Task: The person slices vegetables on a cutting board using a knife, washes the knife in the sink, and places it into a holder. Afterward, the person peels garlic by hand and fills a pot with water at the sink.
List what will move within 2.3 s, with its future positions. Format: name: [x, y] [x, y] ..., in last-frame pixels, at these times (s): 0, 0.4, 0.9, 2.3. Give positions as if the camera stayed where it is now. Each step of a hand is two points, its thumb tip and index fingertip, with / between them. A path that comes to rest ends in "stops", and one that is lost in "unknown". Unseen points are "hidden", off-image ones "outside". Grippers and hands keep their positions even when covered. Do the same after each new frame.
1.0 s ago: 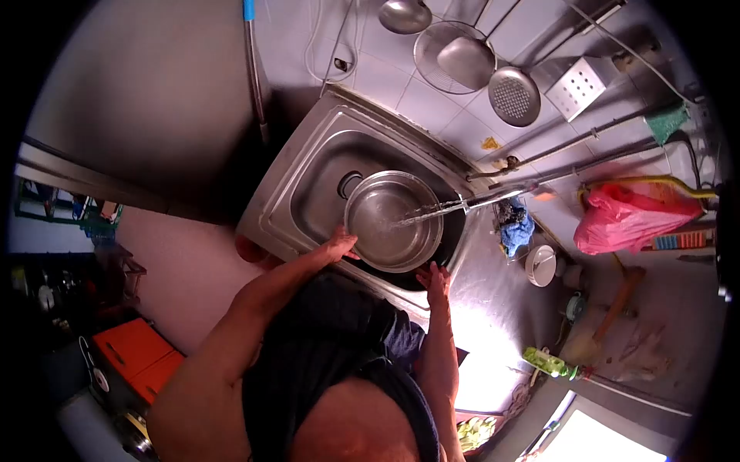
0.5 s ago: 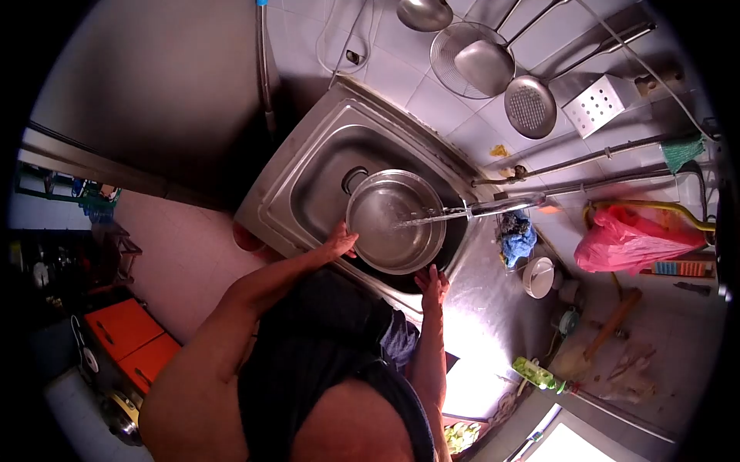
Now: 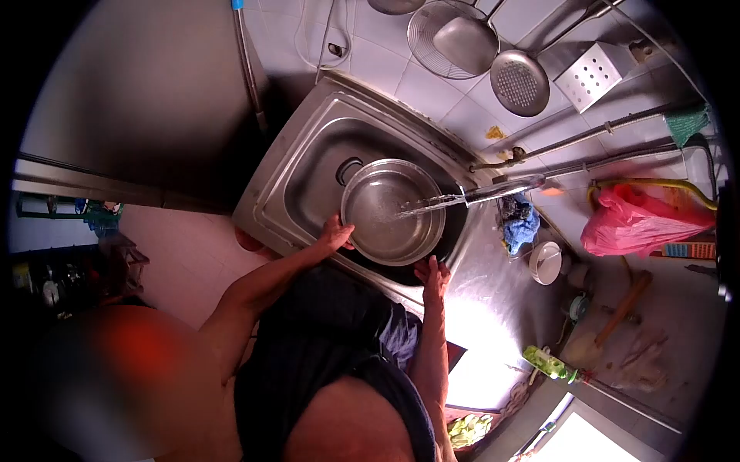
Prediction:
right hand: [433, 256]/[428, 259] [436, 255]/[429, 258] [435, 255]/[428, 256] [481, 208]/[486, 201]

